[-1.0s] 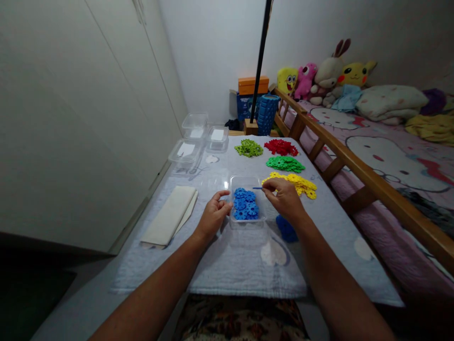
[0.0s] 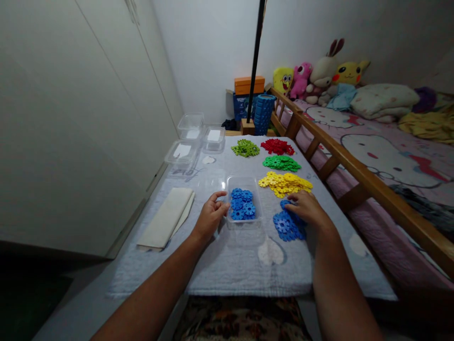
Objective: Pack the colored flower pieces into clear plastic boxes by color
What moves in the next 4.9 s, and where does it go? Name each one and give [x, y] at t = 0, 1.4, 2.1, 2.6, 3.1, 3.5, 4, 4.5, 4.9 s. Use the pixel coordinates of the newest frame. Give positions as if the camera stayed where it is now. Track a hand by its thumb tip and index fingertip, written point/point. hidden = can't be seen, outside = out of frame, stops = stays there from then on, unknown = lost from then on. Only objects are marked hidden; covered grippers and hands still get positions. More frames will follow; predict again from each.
blue flower piece: hidden hidden [286, 206] [268, 197] hidden hidden hidden hidden hidden
right hand: [286, 205]/[286, 202] [277, 192]/[274, 193] [288, 208]/[288, 203] [273, 194]/[273, 197] [256, 187]/[255, 188] [290, 201]/[289, 200] [288, 209]/[289, 208] [291, 214]/[291, 209] [295, 207]/[299, 209]

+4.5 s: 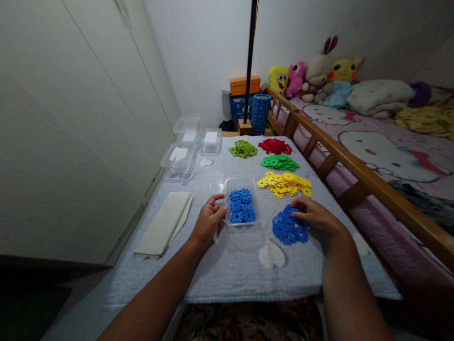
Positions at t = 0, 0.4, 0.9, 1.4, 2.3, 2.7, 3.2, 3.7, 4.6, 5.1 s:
blue flower piece: [292, 210] [295, 210] [268, 197] [244, 199] hidden hidden hidden hidden hidden hidden
blue flower piece: hidden hidden hidden hidden [298, 217] [298, 215] [254, 190] hidden hidden hidden
blue flower piece: hidden hidden hidden hidden hidden hidden hidden hidden [290, 208] [266, 193]
right hand: [291, 215]/[290, 209] [295, 207]/[299, 209] [273, 195]/[273, 194] [247, 199]/[246, 202] [294, 215]/[295, 210] [296, 214]/[300, 215] [258, 193]/[257, 197] [271, 184]/[270, 187] [290, 209]/[293, 208] [273, 193]/[273, 195]

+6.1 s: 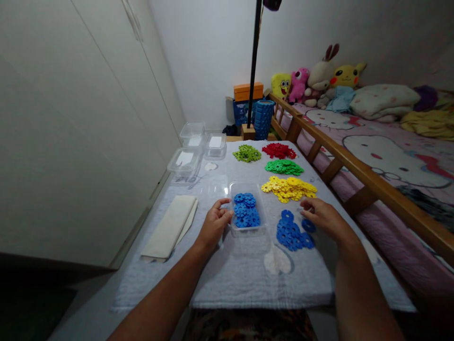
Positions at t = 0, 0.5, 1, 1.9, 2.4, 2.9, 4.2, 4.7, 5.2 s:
blue flower piece: [309, 225] [308, 224] [255, 205] hidden hidden hidden hidden hidden hidden
blue flower piece: [287, 216] [287, 216] [287, 216] [287, 216] [287, 215] [276, 205] hidden hidden hidden
blue flower piece: hidden hidden hidden hidden hidden hidden [293, 226] [296, 223] [254, 204]
right hand: [301, 212]/[300, 210] [305, 222]/[308, 221] [260, 207]/[256, 209] [290, 205]/[287, 204] [287, 217]/[288, 213] [280, 203]/[280, 204] [291, 226]/[291, 225] [296, 223]/[298, 223] [259, 201]/[258, 204]

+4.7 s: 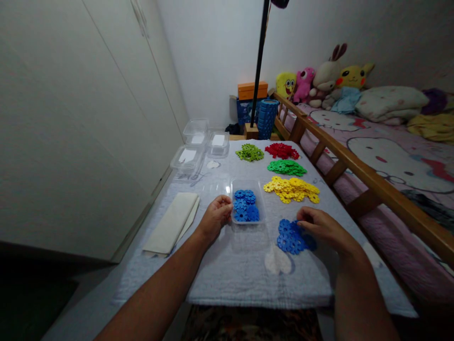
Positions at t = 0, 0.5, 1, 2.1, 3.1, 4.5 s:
blue flower piece: [298, 224] [256, 203] hidden hidden hidden hidden
blue flower piece: hidden hidden hidden [286, 226] [283, 210] hidden
right hand: [298, 224]/[300, 225] [261, 201]/[260, 204] [259, 194]/[258, 196] [287, 224]/[289, 223] [284, 205]/[282, 203] [289, 225]/[291, 223]

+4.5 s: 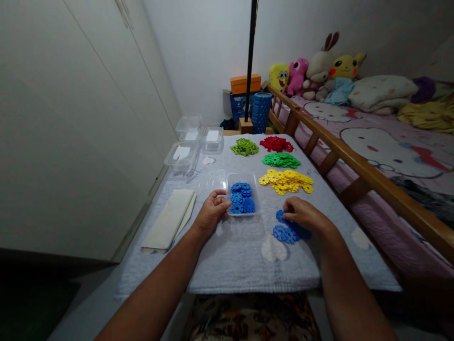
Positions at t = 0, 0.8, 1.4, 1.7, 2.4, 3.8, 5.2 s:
blue flower piece: [286, 218] [278, 210] [246, 193] hidden hidden hidden hidden
right hand: [285, 215]/[286, 213] [278, 208]/[280, 209] [250, 192]/[250, 195] [252, 184]/[250, 179] [282, 213]/[283, 211] [273, 196]/[272, 194] [274, 202]/[271, 198]

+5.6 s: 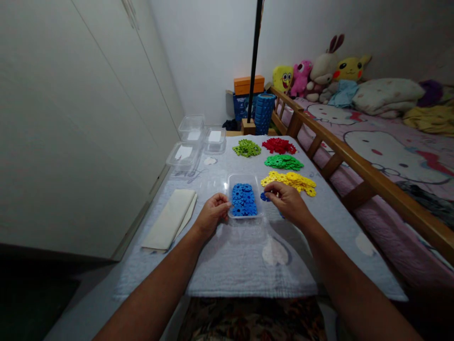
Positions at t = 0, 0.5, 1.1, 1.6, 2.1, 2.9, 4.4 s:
blue flower piece: hidden hidden [285, 211] [283, 204] [252, 200] hidden hidden
right hand: [266, 194]/[264, 195] [254, 189]/[250, 186] [287, 216]/[285, 210] [287, 202]/[287, 204] [256, 201]/[252, 203] [301, 219]/[303, 217] [290, 214]/[289, 210]

